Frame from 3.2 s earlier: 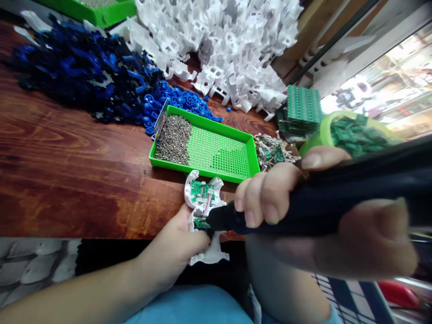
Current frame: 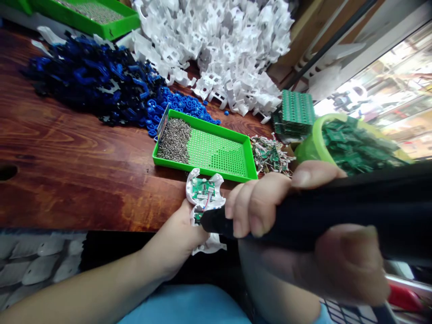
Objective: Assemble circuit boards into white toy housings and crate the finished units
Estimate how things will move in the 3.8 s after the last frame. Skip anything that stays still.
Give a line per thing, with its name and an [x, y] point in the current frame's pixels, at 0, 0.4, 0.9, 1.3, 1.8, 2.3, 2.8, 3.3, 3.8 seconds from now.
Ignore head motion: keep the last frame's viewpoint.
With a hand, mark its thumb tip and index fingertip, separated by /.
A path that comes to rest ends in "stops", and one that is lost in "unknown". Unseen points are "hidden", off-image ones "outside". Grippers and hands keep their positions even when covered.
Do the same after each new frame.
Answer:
black electric screwdriver: hidden [389, 226] outside outside stops
white toy housing with fitted circuit boards: hidden [204, 232] [226, 298] [227, 300] [239, 317] [242, 313] [242, 299] [242, 298] [247, 305]

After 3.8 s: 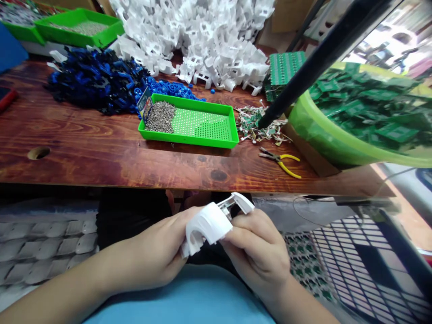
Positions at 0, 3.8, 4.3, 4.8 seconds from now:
right hand: [225, 230]/[216, 233] [252, 220]/[253, 221] [245, 220]/[245, 222] [275, 213]/[275, 213]

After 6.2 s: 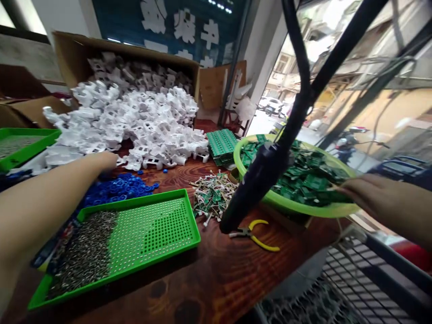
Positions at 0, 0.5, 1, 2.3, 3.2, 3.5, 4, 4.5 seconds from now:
white toy housing: hidden [79, 138] hidden outside outside outside outside hidden
green rectangular circuit board: hidden hidden [171, 320] [187, 291] outside outside outside outside
left hand: [126, 165]/[122, 162] [88, 129]/[81, 133] unknown

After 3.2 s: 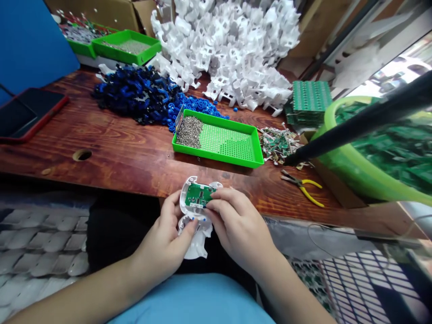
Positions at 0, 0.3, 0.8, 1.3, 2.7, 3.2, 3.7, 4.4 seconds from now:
white toy housing: [196, 216] [194, 220] [192, 227] [186, 235] [123, 238] [111, 239] [111, 235] [157, 230]
green rectangular circuit board: [200, 195] [199, 202] [196, 206] [190, 213] [126, 208] [117, 209] [114, 207] [156, 203]
round blue plastic button: hidden hidden hidden hidden hidden [159, 128] [157, 155] [151, 243]
left hand: [197, 216]/[190, 191] [195, 221]/[187, 197] [196, 229]/[185, 204] [190, 214]/[190, 204] [127, 229]/[136, 211] [108, 229]/[122, 210] [99, 255]/[123, 212] [154, 263]/[158, 197]
right hand: [210, 209]/[208, 206] [208, 214]/[206, 214] [204, 219]/[203, 218] [204, 226]/[207, 213] [157, 120]/[157, 124] [162, 129]/[161, 125] unknown

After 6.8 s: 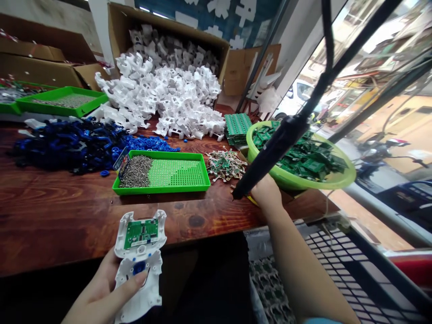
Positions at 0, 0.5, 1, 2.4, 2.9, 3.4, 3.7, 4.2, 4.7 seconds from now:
white toy housing: hidden [138, 262] [134, 262] hidden [156, 223] stops
green rectangular circuit board: hidden [140, 233] [133, 236] hidden [159, 207] stops
round blue plastic button: hidden [138, 268] [134, 270] hidden [157, 230] stops
narrow circuit board with wire connector: hidden hidden hidden [202, 226] [167, 283] [151, 289] [147, 304] outside [136, 309]
right hand: [250, 177]/[250, 176] [236, 175]/[240, 171] [229, 160]/[233, 160] [205, 232]/[204, 224] [171, 291]/[158, 286] [167, 291]/[157, 282] [164, 298]/[150, 299] outside/[125, 306] outside/[140, 278]

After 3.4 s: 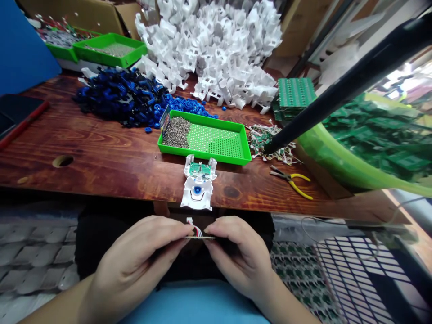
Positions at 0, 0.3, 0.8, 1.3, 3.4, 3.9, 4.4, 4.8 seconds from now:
narrow circuit board with wire connector: [200, 237] [197, 247] [192, 261] [188, 248] hidden [228, 199] [202, 217] [200, 225]
small black plastic piece: hidden hidden hidden hidden [120, 99] [137, 145] [191, 215] [195, 218]
left hand: [176, 241]/[195, 233] [170, 249]/[193, 247] [166, 256]/[188, 258] [174, 243]/[181, 245] [129, 100]/[125, 96] [137, 142]/[141, 132] [191, 223]/[202, 200] [187, 229]/[203, 211]
right hand: [211, 242]/[208, 233] [209, 247]/[202, 245] [194, 268]/[183, 244] [187, 260]/[190, 225] unknown

